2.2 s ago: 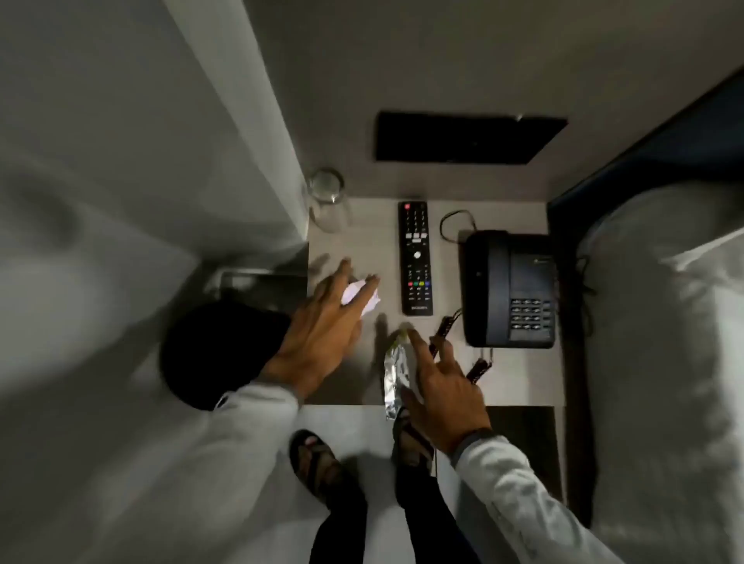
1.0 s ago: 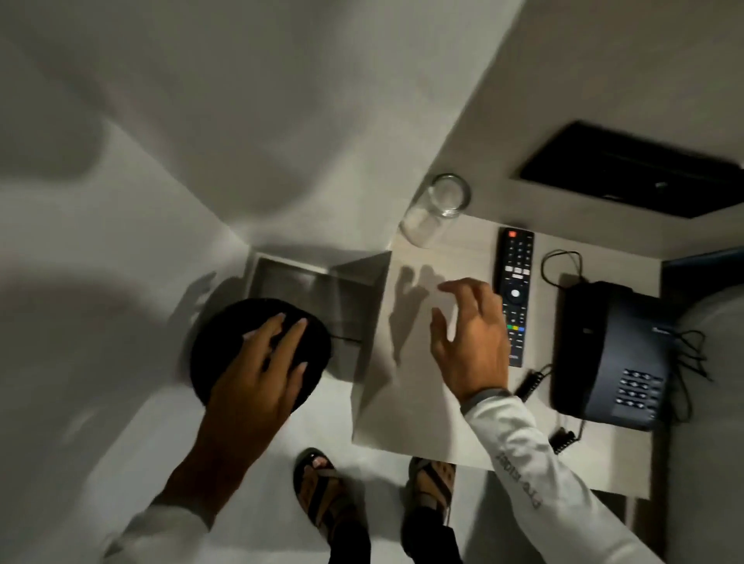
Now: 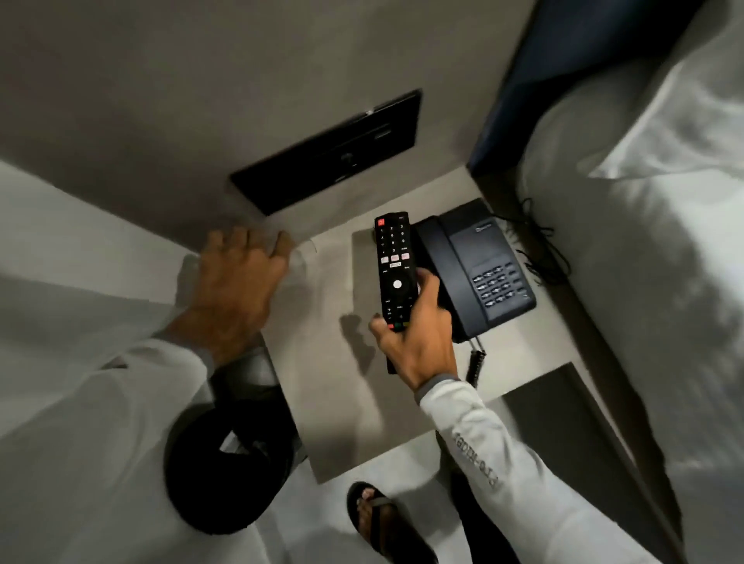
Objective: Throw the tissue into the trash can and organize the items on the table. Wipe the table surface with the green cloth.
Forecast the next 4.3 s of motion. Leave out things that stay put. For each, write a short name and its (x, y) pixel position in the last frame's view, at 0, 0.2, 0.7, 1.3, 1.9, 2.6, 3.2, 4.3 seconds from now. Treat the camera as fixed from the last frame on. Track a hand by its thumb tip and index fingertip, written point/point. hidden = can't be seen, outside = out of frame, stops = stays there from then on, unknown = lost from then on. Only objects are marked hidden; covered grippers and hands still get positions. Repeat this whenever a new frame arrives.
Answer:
black remote control: (396, 288) (563, 286) outside outside outside outside outside hidden
clear drinking glass: (293, 258) (408, 220) outside outside outside outside outside hidden
black corded telephone: (471, 271) (471, 271) (471, 271) (471, 271) (467, 270) outside outside hidden
left hand: (256, 292)/(269, 241) (395, 262)/(399, 179) outside (704, 271)/(649, 193) (459, 259)/(441, 262) outside outside unknown
right hand: (376, 319)/(408, 275) (517, 313)/(582, 266) outside outside (495, 252)/(506, 251) outside outside outside

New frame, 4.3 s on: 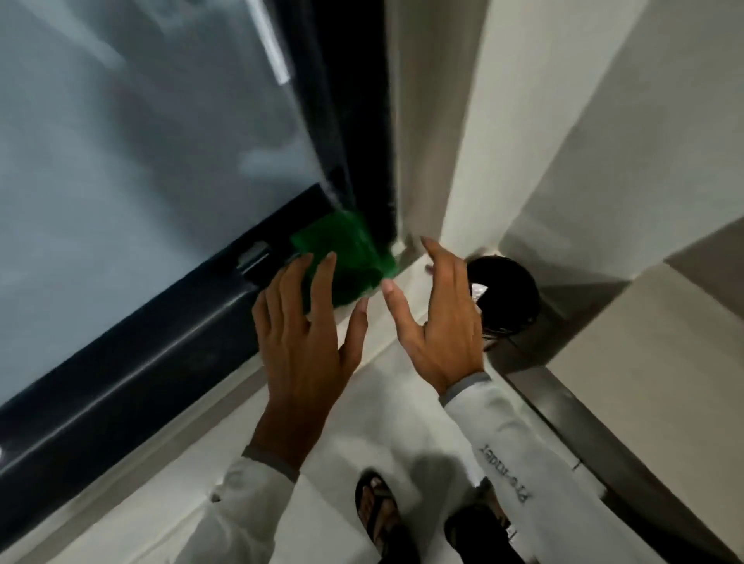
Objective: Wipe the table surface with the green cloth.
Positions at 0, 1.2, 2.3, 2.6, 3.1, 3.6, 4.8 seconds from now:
green cloth: (343, 256) (742, 416) outside outside (703, 311) (637, 338) (639, 350)
left hand: (357, 297)/(325, 259) (717, 386)/(681, 378) (711, 466)/outside outside (661, 301)/(681, 292) (589, 332)/(618, 320) (602, 375)/(610, 352)
right hand: (386, 280)/(421, 240) outside outside outside (700, 336)/(724, 320) (637, 363)/(653, 348) (656, 358)/(667, 331)

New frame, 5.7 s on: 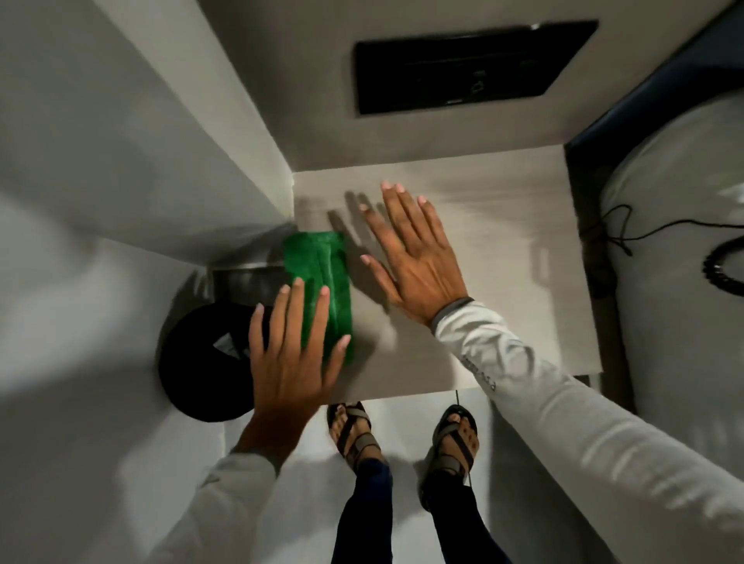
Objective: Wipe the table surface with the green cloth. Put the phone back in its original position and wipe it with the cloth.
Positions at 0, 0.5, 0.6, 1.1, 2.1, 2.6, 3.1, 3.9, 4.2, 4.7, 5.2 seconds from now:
black corded telephone: hidden outside outside outside outside (544, 241) (515, 234) (516, 207) stops
left hand: (339, 332)/(313, 290) outside outside outside outside (551, 264)/(521, 212) (514, 263)/(503, 213) (525, 258)/(503, 206) (503, 271)/(482, 205) (321, 300)/(289, 279) (311, 299)/(301, 297)
right hand: (368, 248)/(373, 202) outside outside outside outside (547, 268)/(578, 221) (524, 263)/(542, 214) (529, 255)/(543, 200) (528, 252)/(544, 195) (394, 285)/(397, 233) (309, 290)/(324, 285)

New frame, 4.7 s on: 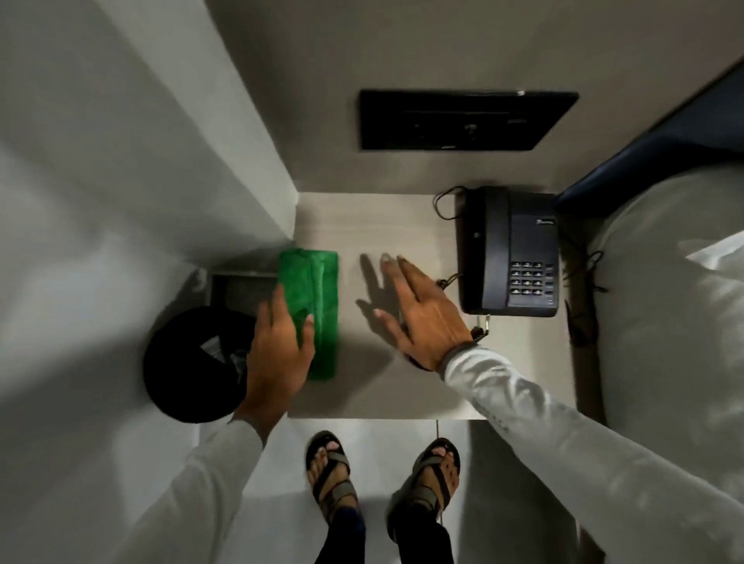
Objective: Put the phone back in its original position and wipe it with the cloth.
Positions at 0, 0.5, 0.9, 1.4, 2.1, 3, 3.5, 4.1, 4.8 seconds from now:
green cloth: (310, 312) (304, 312) (401, 270) (499, 245) (489, 246) (499, 357) (580, 264) (538, 255) (514, 360)
left hand: (309, 315)/(282, 290) (299, 312)/(291, 309) (384, 282)/(386, 265) (461, 247)/(445, 236) (429, 272)/(424, 232) (424, 284)/(413, 249) (518, 249)/(510, 205) (501, 254)/(499, 210) (500, 287)/(495, 250)
right hand: (381, 309)/(390, 260) (299, 303)/(314, 300) (409, 250)/(420, 253) (516, 219)/(537, 199) (469, 238)/(484, 193) (483, 365)/(483, 316) (592, 256)/(610, 215) (519, 255)/(526, 219) (488, 366)/(512, 335)

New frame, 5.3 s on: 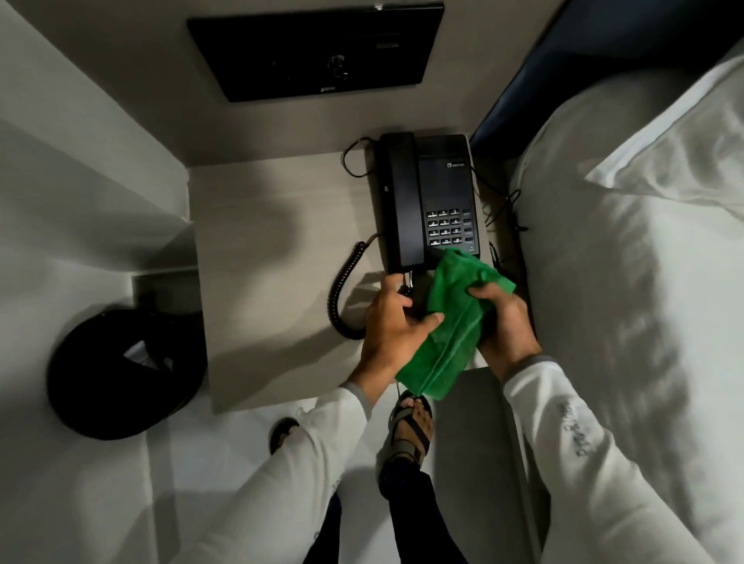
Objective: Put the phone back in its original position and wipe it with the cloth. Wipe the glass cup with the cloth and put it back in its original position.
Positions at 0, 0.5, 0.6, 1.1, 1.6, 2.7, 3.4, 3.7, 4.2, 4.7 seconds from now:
clear drinking glass: hidden hidden hidden hidden hidden (455, 237) (299, 250) (316, 237) (343, 254) (313, 271)
green cloth: (453, 322) (249, 275) (217, 275) (243, 273) (243, 273) (243, 273) (226, 278) (228, 277) (251, 206) (312, 218)
left hand: (442, 315)/(410, 280) (260, 324)/(241, 295) (239, 319)/(204, 300) (255, 284)/(210, 225) outside (298, 231)/(288, 191) (228, 287)/(206, 242) (229, 283)/(209, 263) (219, 232)/(235, 189) (263, 295)/(313, 222)
right hand: (466, 291)/(461, 285) (260, 228)/(268, 216) (227, 234)/(236, 216) (319, 224)/(341, 155) outside (481, 223)/(457, 209) (303, 252)/(300, 245) (326, 206)/(303, 231) (352, 227)/(331, 241) (328, 234)/(298, 237)

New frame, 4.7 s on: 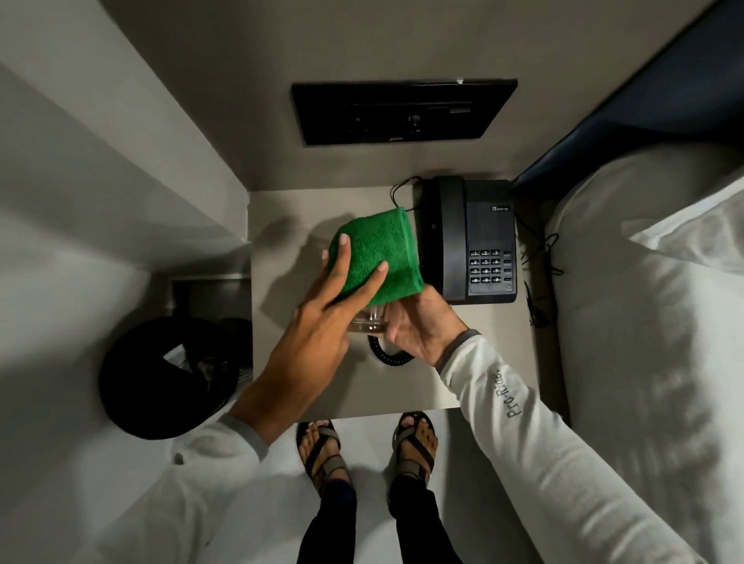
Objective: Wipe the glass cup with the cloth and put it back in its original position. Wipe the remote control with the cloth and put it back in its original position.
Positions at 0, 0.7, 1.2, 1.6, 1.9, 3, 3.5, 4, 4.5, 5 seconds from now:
clear drinking glass: (370, 305) (365, 283) (356, 295) (369, 242) (337, 219) (260, 201) stops
green cloth: (377, 258) (336, 198) (358, 249) (307, 365) (279, 339) (279, 343) (439, 325) outside outside outside
left hand: (321, 322)/(377, 262) (287, 234)/(328, 195) (307, 298)/(356, 262) (274, 370)/(309, 325) (267, 347)/(269, 312) (266, 353)/(271, 317) (417, 331)/(428, 289) outside outside outside
right hand: (384, 270)/(355, 270) (366, 256)/(344, 252) (367, 254)/(346, 255) (387, 222)/(373, 232) (349, 200)/(314, 231) (300, 191)/(273, 216) (472, 275)/(469, 265) outside outside outside

